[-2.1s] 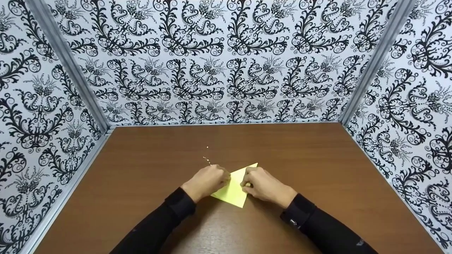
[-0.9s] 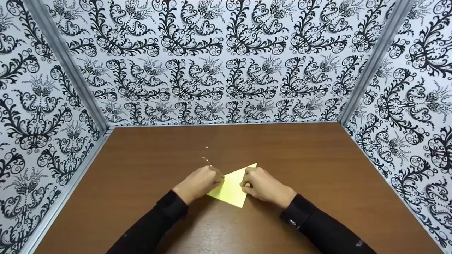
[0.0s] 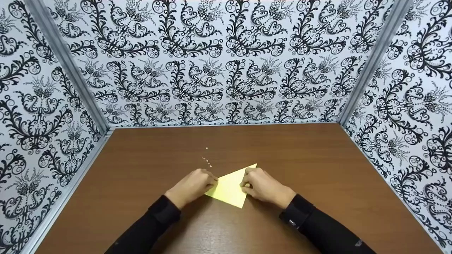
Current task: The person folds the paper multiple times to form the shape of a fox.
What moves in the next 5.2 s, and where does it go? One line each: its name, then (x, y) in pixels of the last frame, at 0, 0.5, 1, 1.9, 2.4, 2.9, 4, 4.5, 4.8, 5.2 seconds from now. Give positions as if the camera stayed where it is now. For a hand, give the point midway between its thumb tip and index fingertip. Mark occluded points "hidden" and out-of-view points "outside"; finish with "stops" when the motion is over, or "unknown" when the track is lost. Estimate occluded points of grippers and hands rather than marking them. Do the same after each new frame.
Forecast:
left hand: (210, 188) (207, 189) (204, 191) (194, 193) (191, 195) (195, 190) (223, 193) stops
right hand: (244, 190) (243, 190) (242, 190) (243, 190) (243, 190) (243, 189) (243, 190) (248, 186) (257, 172) (257, 168)

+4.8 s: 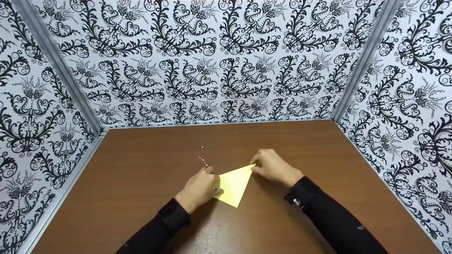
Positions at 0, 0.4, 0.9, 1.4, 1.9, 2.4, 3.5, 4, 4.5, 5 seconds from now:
yellow origami paper: (231, 186) (230, 185) (231, 185) (231, 185) (231, 184) (230, 182) (226, 176) (224, 173) (225, 167) (224, 168)
left hand: (219, 195) (219, 194) (219, 195) (219, 194) (220, 190) (219, 182) (217, 170) (215, 168) (218, 166) (220, 166)
right hand: (253, 169) (253, 166) (249, 168) (248, 167) (248, 166) (248, 164) (246, 161) (246, 162) (239, 158) (231, 163)

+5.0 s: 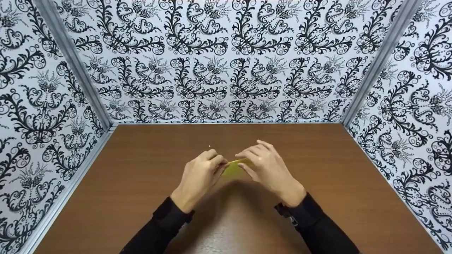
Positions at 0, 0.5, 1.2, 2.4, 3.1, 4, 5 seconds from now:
yellow origami paper: (232, 168) (232, 172) (231, 177) (226, 165) (222, 161) (228, 167) (235, 178)
left hand: (228, 166) (230, 168) (231, 169) (219, 161) (213, 157) (223, 165) (233, 171)
right hand: (239, 163) (235, 168) (235, 170) (248, 160) (262, 153) (250, 154) (238, 170)

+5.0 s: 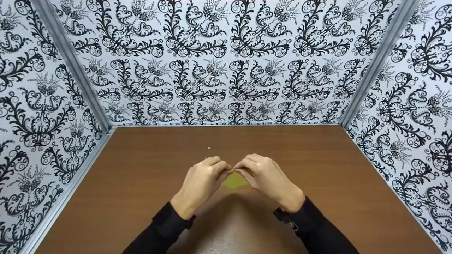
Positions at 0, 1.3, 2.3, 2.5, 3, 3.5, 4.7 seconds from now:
yellow origami paper: (234, 180) (238, 173) (249, 162) (251, 160) (249, 164) (246, 168) (240, 176)
left hand: (233, 173) (226, 168) (211, 158) (209, 156) (214, 156) (225, 162) (222, 166)
right hand: (237, 172) (247, 167) (262, 157) (264, 156) (261, 157) (256, 161) (257, 164)

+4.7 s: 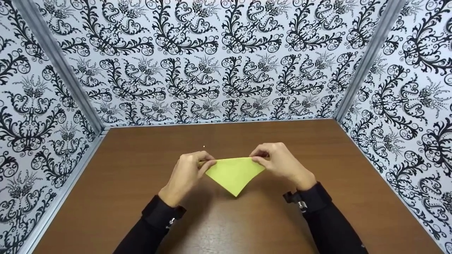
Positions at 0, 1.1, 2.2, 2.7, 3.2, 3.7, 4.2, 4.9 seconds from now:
yellow origami paper: (235, 174) (234, 190) (237, 188) (234, 184) (232, 183) stops
left hand: (217, 165) (208, 181) (222, 198) (221, 192) (222, 193) (222, 193) (222, 189) (222, 189)
right hand: (252, 161) (256, 177) (251, 174) (244, 190) (242, 204) (243, 204) stops

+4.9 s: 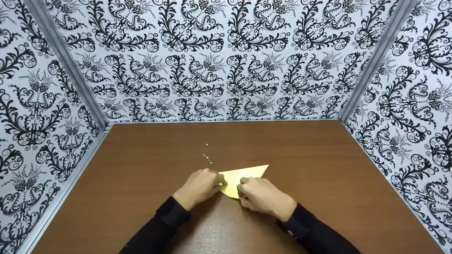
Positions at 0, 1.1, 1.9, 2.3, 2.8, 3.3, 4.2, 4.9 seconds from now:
right hand: (245, 200) (240, 193) (238, 180) (237, 174) stops

